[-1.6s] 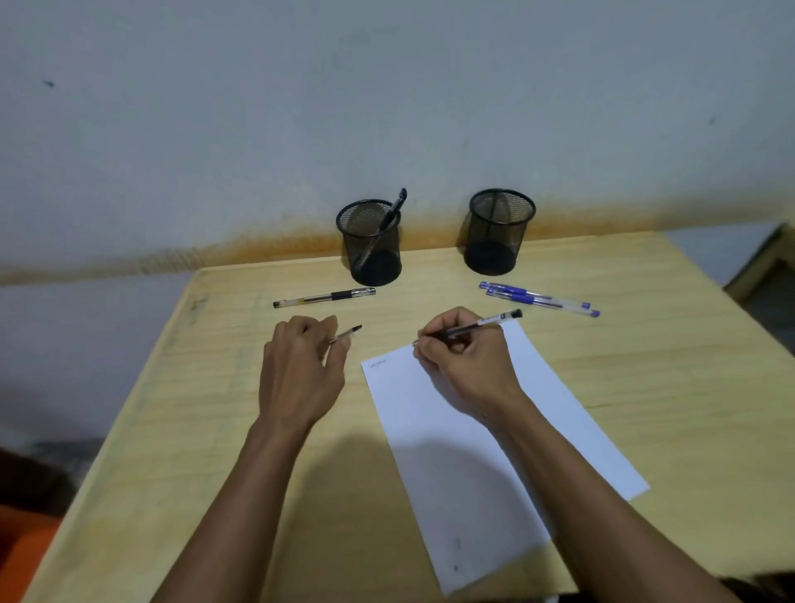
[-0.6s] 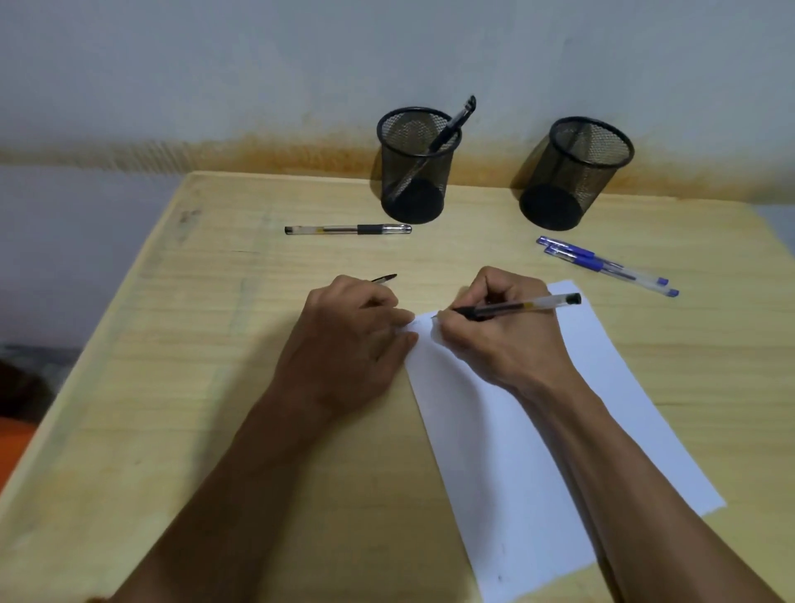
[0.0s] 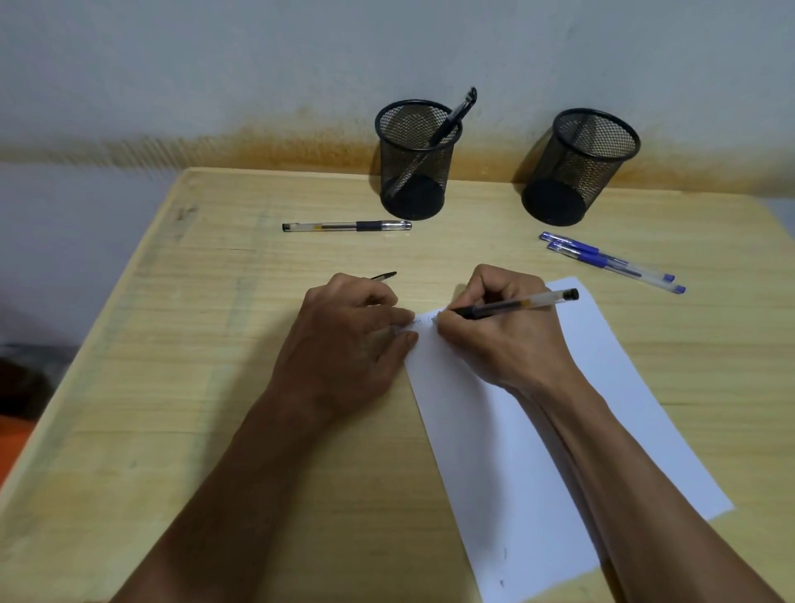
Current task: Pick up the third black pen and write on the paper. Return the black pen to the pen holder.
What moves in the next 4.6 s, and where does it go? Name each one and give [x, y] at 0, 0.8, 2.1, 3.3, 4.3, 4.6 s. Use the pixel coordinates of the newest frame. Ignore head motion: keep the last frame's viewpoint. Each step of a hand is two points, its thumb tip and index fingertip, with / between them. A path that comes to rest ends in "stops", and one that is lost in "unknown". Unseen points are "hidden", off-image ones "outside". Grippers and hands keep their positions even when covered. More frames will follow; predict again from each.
black gel pen: [511, 306] [516, 304] [511, 284] [539, 280] [520, 108] [470, 100]
pen cap with black clip: [383, 276] [383, 276] [391, 288] [466, 328] [611, 65] [528, 48]
left hand: [411, 334]/[407, 319] [410, 335]/[407, 318] [370, 292]/[377, 291] [438, 321]/[463, 359] [434, 166]/[402, 144] [433, 135]/[374, 110]
right hand: [448, 317]/[459, 319] [450, 320]/[466, 323] [468, 286]/[476, 280] [497, 289]/[497, 293] [580, 57]/[570, 78] [502, 43]/[510, 62]

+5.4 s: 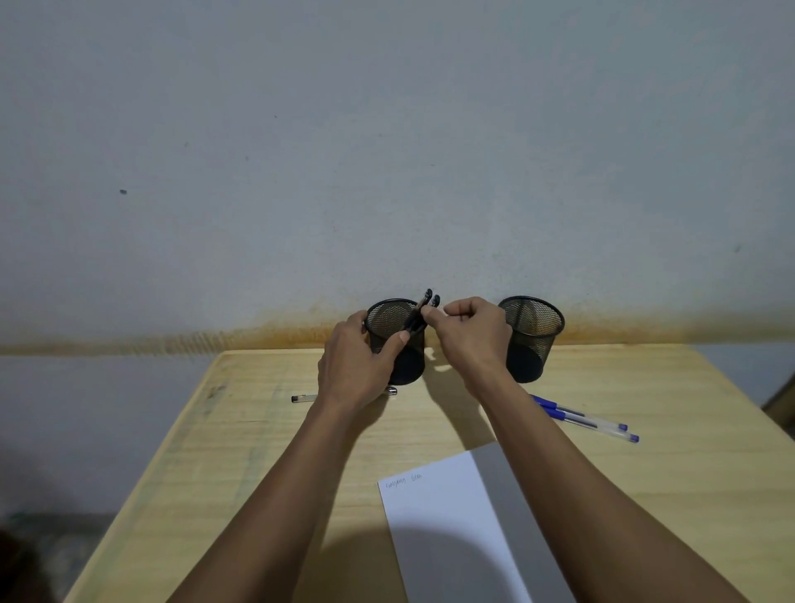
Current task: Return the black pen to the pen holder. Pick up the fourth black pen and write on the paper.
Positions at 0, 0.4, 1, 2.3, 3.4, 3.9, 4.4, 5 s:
black gel pen: [309, 398] [309, 398] [340, 393] [602, 409] [538, 460] [492, 455] stops
pen cap with black clip: [390, 390] [390, 390] hidden [363, 466] hidden [361, 422] stops
left hand: [408, 331]/[384, 323] [352, 376]/[324, 348] [342, 451]/[331, 434] [356, 473]/[367, 480] [390, 438]/[390, 426] [416, 488]/[410, 476] stops
right hand: [426, 301]/[443, 310] [418, 360]/[418, 360] [359, 393]/[356, 389] [563, 391]/[551, 398] [476, 461]/[485, 457] [445, 472]/[449, 469] [434, 475]/[451, 477] [440, 474]/[455, 479]

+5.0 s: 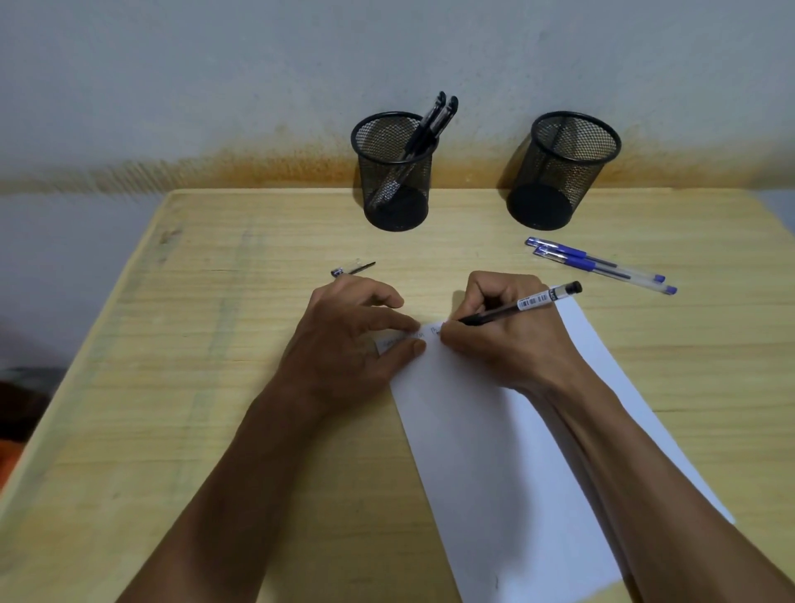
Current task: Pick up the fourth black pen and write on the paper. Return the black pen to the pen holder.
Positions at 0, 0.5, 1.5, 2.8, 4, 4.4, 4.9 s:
black gel pen: [512, 308] [517, 308] [526, 304] [512, 295] [512, 278] [480, 256] [483, 189]
pen cap with black clip: [352, 269] [352, 269] [352, 269] [366, 279] [454, 350] [453, 305] [537, 124]
left hand: [422, 340]/[416, 326] [421, 341]/[416, 328] [421, 342]/[416, 328] [359, 285]/[358, 294] [450, 352]/[466, 362] [456, 308]/[459, 346] [410, 172]/[394, 196]
right hand: [446, 326]/[463, 331] [449, 326]/[465, 328] [459, 320]/[475, 326] [466, 305]/[472, 298] [478, 303]/[472, 314] [469, 298]/[459, 267] [507, 151]/[525, 138]

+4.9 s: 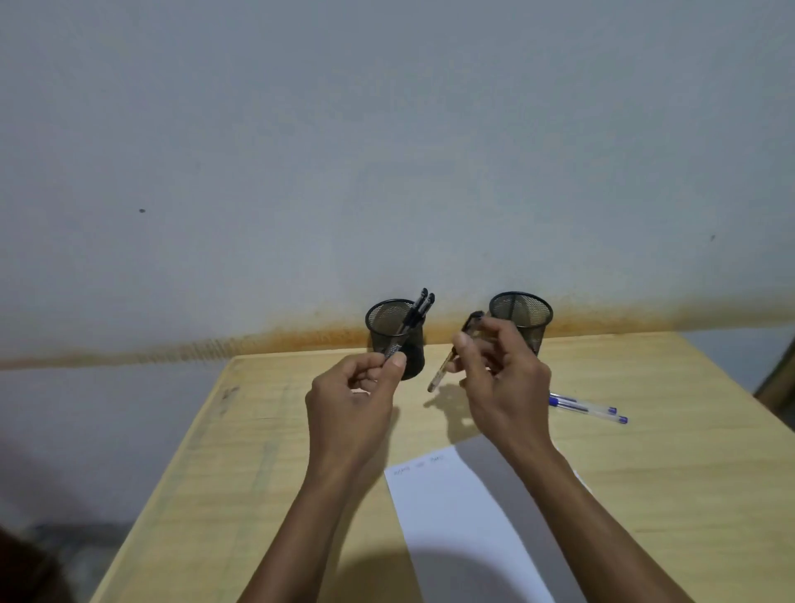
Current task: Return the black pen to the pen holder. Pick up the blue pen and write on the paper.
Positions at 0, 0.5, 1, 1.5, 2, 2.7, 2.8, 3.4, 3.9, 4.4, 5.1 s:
black gel pen: [455, 352] [435, 299] [420, 315] [412, 323] stops
blue gel pen: [576, 409] [576, 409] [576, 409] [576, 409] [552, 400] [556, 421] [559, 418] [533, 416] [529, 427] [552, 436] [503, 433]
pen cap with black clip: [473, 321] [456, 270] [427, 296] hidden hidden hidden hidden hidden hidden hidden hidden
pen cap with blue clip: [521, 394] [521, 394] [521, 394] [521, 394] [524, 394] [485, 438] [490, 445] [364, 454] [354, 415] [354, 419] [352, 425]
left hand: [400, 352]/[391, 365] [407, 328]/[378, 313] [407, 328]/[388, 317] [408, 330]/[386, 318] [517, 412]/[502, 382] [488, 437]/[497, 430] [496, 443]/[509, 440] [372, 444]/[377, 472] [359, 413]/[363, 420] [417, 452]/[412, 429] [434, 470]/[429, 455]
right hand: [460, 335]/[468, 328] [445, 272]/[449, 282] [423, 300]/[431, 314] [557, 381]/[553, 374] [551, 396]/[553, 389] [553, 420]/[562, 397] [530, 416]/[527, 410] [506, 401]/[501, 413] [501, 422]/[496, 429] [492, 448]/[500, 445] [458, 454]/[470, 448]

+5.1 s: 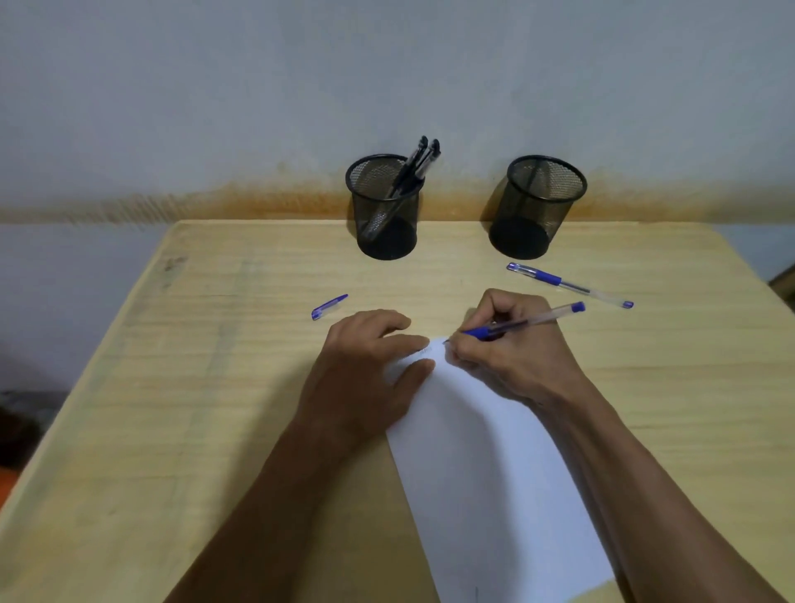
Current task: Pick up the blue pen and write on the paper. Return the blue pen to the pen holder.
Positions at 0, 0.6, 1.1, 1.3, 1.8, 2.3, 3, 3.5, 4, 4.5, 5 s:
blue gel pen: [517, 324] [510, 326] [514, 327] [515, 326] [518, 326] [533, 322] [545, 314] [530, 312] [571, 306] [552, 331] [517, 319]
pen cap with blue clip: [328, 307] [328, 307] [328, 307] [328, 307] [328, 307] [328, 307] [331, 306] [347, 286] [427, 337] [458, 382] [445, 368]
left hand: [423, 361]/[418, 344] [426, 364]/[420, 346] [425, 364]/[421, 346] [427, 365]/[421, 346] [426, 364]/[422, 346] [427, 362]/[423, 345] [345, 307]/[330, 284] [329, 293]/[341, 301] [400, 342]/[422, 326] [440, 377]/[465, 366] [429, 356]/[458, 361]
right hand: [452, 345]/[468, 339] [451, 349]/[468, 346] [450, 345]/[468, 342] [451, 345]/[468, 341] [452, 347]/[472, 344] [462, 346]/[483, 341] [477, 318]/[486, 305] [468, 316]/[473, 304] [483, 309]/[498, 316] [476, 344]/[484, 353] [483, 312]/[488, 296]

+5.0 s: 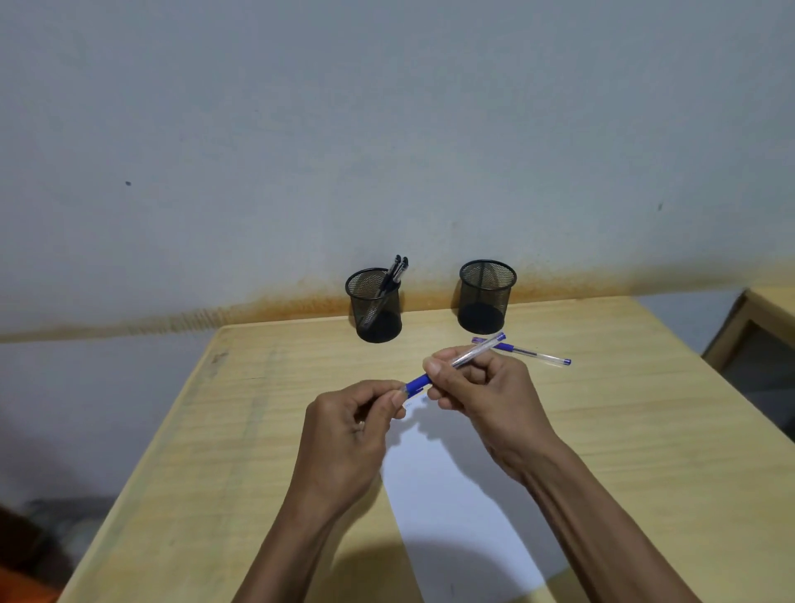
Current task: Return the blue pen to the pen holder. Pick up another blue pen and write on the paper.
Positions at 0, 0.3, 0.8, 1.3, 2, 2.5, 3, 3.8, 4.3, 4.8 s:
blue gel pen: [452, 366] [449, 353] [526, 305] [507, 269] [499, 282] stops
blue gel pen: [523, 352] [523, 352] [523, 352] [523, 352] [523, 352] [523, 352] [485, 363] [465, 365] [508, 322] [507, 355]
pen cap with blue clip: [401, 394] [412, 378] [571, 289] [531, 246] [520, 259] stops
pen cap with blue clip: [481, 341] [481, 341] [481, 341] [481, 341] [481, 341] [481, 341] [448, 356] [422, 399] [350, 395] [347, 368]
left hand: [396, 393]/[411, 391] [409, 372]/[406, 381] [459, 325]/[450, 328] [507, 285]/[465, 263] [505, 285]/[466, 265] [484, 317]/[458, 292] [441, 365]/[449, 335] [422, 394]/[427, 410] [342, 393]/[336, 423] [339, 368]/[342, 369]
right hand: [428, 362]/[435, 353] [441, 377]/[433, 352] [546, 291]/[570, 273] [525, 239]/[526, 250] [520, 251]/[522, 264] [523, 331]/[525, 326] [483, 359]/[481, 363] [444, 364]/[435, 377] [493, 315]/[487, 327] [480, 354]/[479, 357]

